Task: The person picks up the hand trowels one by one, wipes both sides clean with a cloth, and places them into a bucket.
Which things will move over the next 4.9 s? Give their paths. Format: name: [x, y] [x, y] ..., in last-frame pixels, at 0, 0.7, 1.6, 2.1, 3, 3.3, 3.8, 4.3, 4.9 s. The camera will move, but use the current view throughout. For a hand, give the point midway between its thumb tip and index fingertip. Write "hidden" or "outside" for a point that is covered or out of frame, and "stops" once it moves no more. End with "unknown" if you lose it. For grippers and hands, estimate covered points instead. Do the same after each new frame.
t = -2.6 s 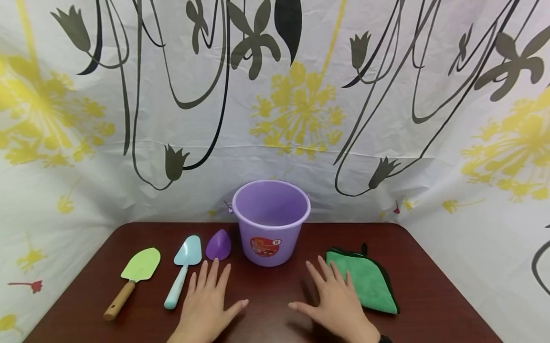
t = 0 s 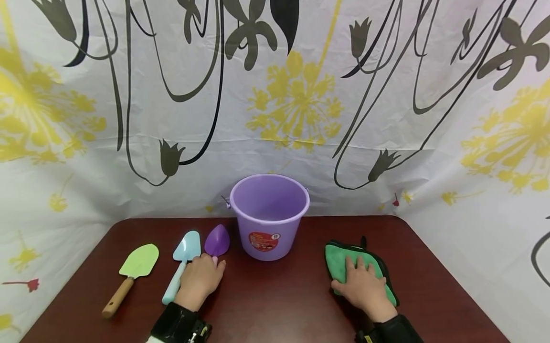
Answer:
purple trowel with pink handle: [216, 252] [216, 254] [215, 255] [207, 248] [202, 237] [207, 233] [219, 236] [253, 256] [273, 270]
green cloth with black trim: [358, 271] [358, 271] [361, 270] [360, 270] [342, 263] [335, 263] [334, 261] [342, 252] [336, 247]
left hand: [216, 267] [215, 270] [211, 268] [204, 265] [210, 251] [215, 247] [227, 251] [258, 273] [279, 291]
right hand: [343, 272] [346, 271] [350, 270] [352, 265] [348, 265] [346, 262] [344, 254] [358, 245] [350, 246]

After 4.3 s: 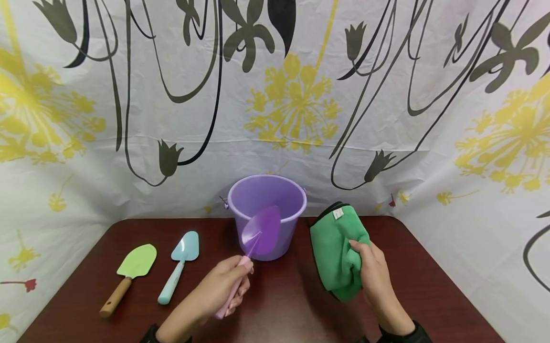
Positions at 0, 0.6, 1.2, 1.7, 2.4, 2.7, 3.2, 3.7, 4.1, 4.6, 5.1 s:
purple trowel with pink handle: [250, 253] [270, 268] [270, 270] [268, 274] [269, 275] [269, 272] [273, 274] [274, 275] [264, 266] [259, 261] [262, 264]
green cloth with black trim: [338, 250] [332, 244] [318, 256] [300, 262] [289, 271] [290, 267] [304, 253] [311, 246] [301, 245] [286, 247] [289, 251]
left hand: [255, 271] [276, 289] [276, 292] [278, 295] [274, 297] [271, 300] [278, 299] [279, 300] [270, 291] [266, 273] [266, 286]
right hand: [354, 244] [346, 245] [320, 255] [300, 277] [284, 290] [286, 289] [303, 264] [316, 252] [300, 258] [277, 263] [282, 268]

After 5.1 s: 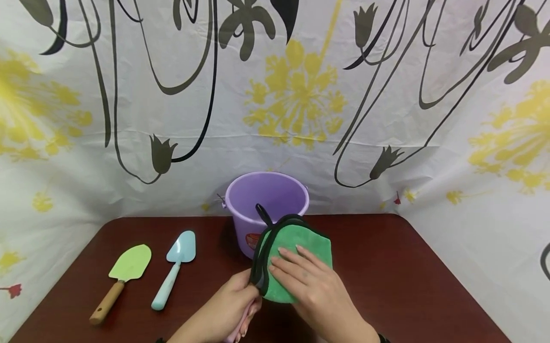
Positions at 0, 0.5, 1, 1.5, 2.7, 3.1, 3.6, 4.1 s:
purple trowel with pink handle: [262, 272] [270, 274] [276, 280] [272, 277] [264, 272] [265, 272] [268, 272] [270, 274]
green cloth with black trim: [291, 258] [307, 249] [315, 240] [309, 243] [295, 258] [300, 253] [304, 249] [307, 246]
left hand: [266, 296] [276, 301] [281, 308] [277, 303] [268, 297] [273, 298] [277, 298] [279, 296]
right hand: [283, 276] [299, 262] [314, 245] [307, 251] [287, 274] [297, 266] [305, 258] [310, 253]

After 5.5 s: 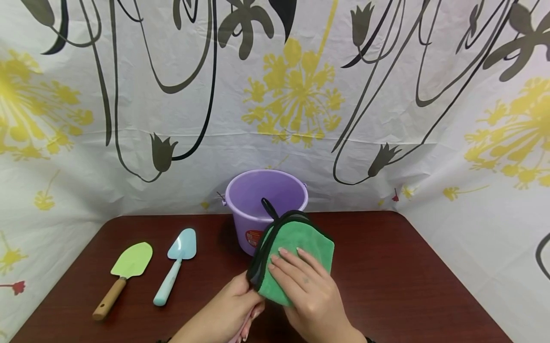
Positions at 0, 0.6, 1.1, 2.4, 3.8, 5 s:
green cloth with black trim: [290, 257] [289, 263] [293, 254] [297, 248] [291, 256] [305, 239]
left hand: [274, 294] [274, 300] [276, 299] [279, 298] [271, 306] [282, 299]
right hand: [278, 275] [273, 282] [281, 268] [288, 262] [278, 273] [304, 247]

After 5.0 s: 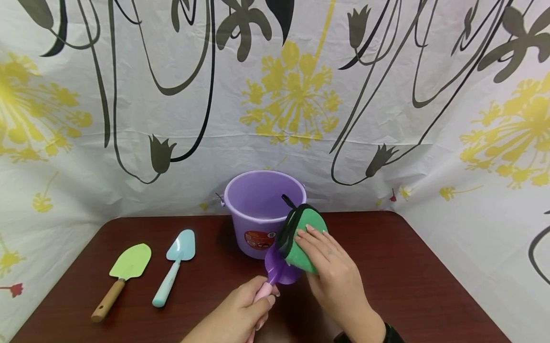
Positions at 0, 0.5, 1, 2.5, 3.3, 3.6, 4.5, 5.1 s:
purple trowel with pink handle: [273, 278] [276, 280] [277, 280] [270, 271] [265, 267] [268, 268] [282, 282] [274, 275]
green cloth with black trim: [304, 239] [318, 247] [322, 257] [299, 270] [286, 286] [289, 281] [321, 255] [300, 267]
left hand: [281, 299] [282, 302] [282, 302] [276, 294] [273, 289] [273, 295] [283, 310] [278, 301]
right hand: [303, 247] [323, 238] [323, 240] [314, 250] [299, 261] [304, 258] [341, 236] [321, 250]

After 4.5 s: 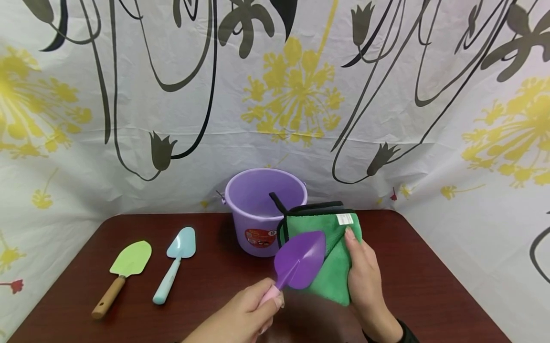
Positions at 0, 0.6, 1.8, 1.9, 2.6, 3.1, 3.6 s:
purple trowel with pink handle: [284, 280] [276, 273] [271, 269] [274, 271] [284, 281] stops
green cloth with black trim: [322, 253] [302, 265] [288, 283] [290, 281] [312, 261] [296, 271] [285, 286]
left hand: [284, 308] [279, 299] [275, 296] [277, 299] [284, 308] stops
right hand: [343, 235] [322, 249] [303, 259] [305, 257] [334, 243] [324, 239] [316, 247]

